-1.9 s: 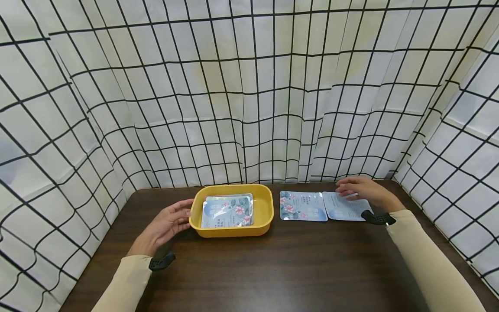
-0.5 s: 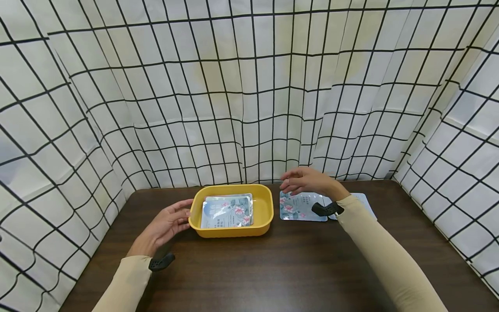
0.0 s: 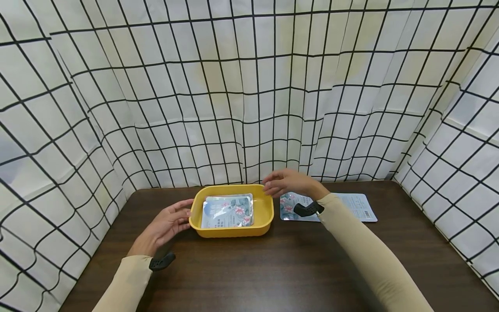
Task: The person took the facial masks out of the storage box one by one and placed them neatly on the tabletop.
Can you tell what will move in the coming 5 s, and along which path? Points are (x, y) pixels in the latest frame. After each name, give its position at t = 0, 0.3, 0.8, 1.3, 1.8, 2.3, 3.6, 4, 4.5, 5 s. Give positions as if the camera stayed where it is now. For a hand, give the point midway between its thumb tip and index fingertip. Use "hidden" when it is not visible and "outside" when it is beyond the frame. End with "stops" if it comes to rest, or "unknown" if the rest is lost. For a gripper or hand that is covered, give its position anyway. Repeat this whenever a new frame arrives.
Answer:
blue floral facial mask packet: (228, 211) (228, 211) (228, 211) (228, 211) (229, 213) (228, 213) (226, 210) (227, 209) (229, 204) (234, 199)
right hand: (255, 184) (247, 186) (238, 190) (235, 192) (229, 195) (228, 201) (225, 196) (226, 195) (230, 189) (237, 183)

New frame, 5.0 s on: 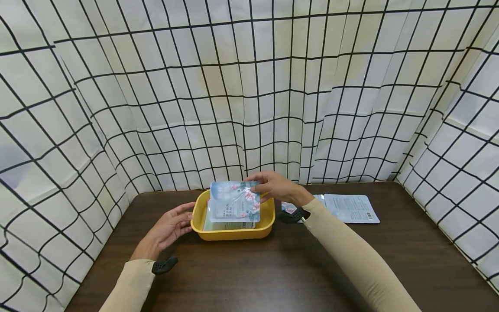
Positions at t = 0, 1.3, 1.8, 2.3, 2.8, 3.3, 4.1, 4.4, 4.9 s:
blue floral facial mask packet: (235, 201) (262, 200) (277, 204) (293, 210) (304, 226) (308, 235) (307, 239) stops
right hand: (238, 186) (267, 184) (280, 188) (296, 195) (307, 209) (311, 218) (310, 221) stops

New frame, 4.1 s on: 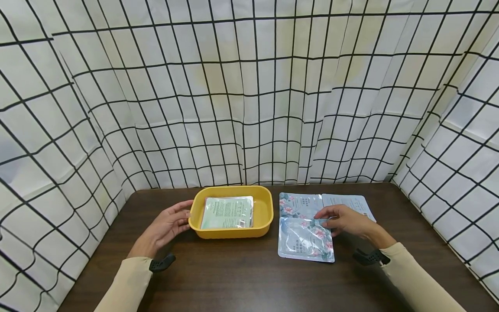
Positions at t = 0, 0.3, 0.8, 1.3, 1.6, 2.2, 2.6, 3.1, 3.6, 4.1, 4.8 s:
right hand: (308, 221) (308, 221) (307, 222) (310, 216) (313, 209) (307, 200) (299, 196) (288, 190) (277, 187) (258, 186) (236, 191)

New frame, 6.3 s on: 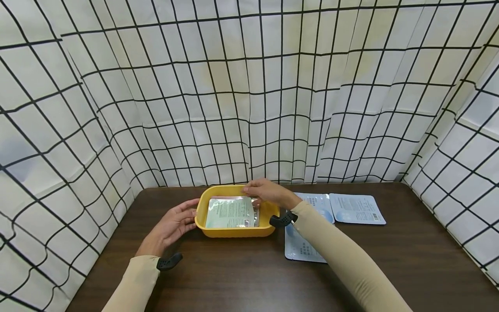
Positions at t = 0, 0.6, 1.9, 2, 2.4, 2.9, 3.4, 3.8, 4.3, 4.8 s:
pale green facial mask packet: (232, 212) (231, 214) (231, 212) (231, 212) (229, 209) (231, 205) (236, 199) (245, 197) (261, 196) (285, 200)
right hand: (234, 192) (235, 199) (234, 209) (234, 210) (233, 204) (234, 196) (238, 188) (248, 185) (265, 184) (290, 188)

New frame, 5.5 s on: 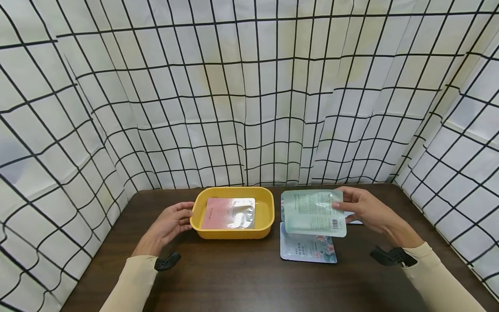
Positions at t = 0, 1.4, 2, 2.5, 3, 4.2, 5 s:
pale green facial mask packet: (313, 212) hidden (362, 242) stops

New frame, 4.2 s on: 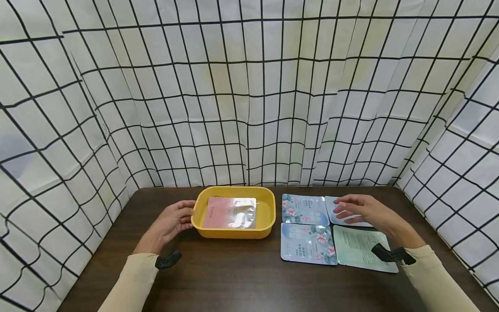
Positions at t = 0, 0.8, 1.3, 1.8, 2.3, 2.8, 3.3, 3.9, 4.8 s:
right hand: (328, 204) (302, 197) (282, 193) (262, 189) (247, 190) (238, 190) (234, 193) (229, 196) (232, 207)

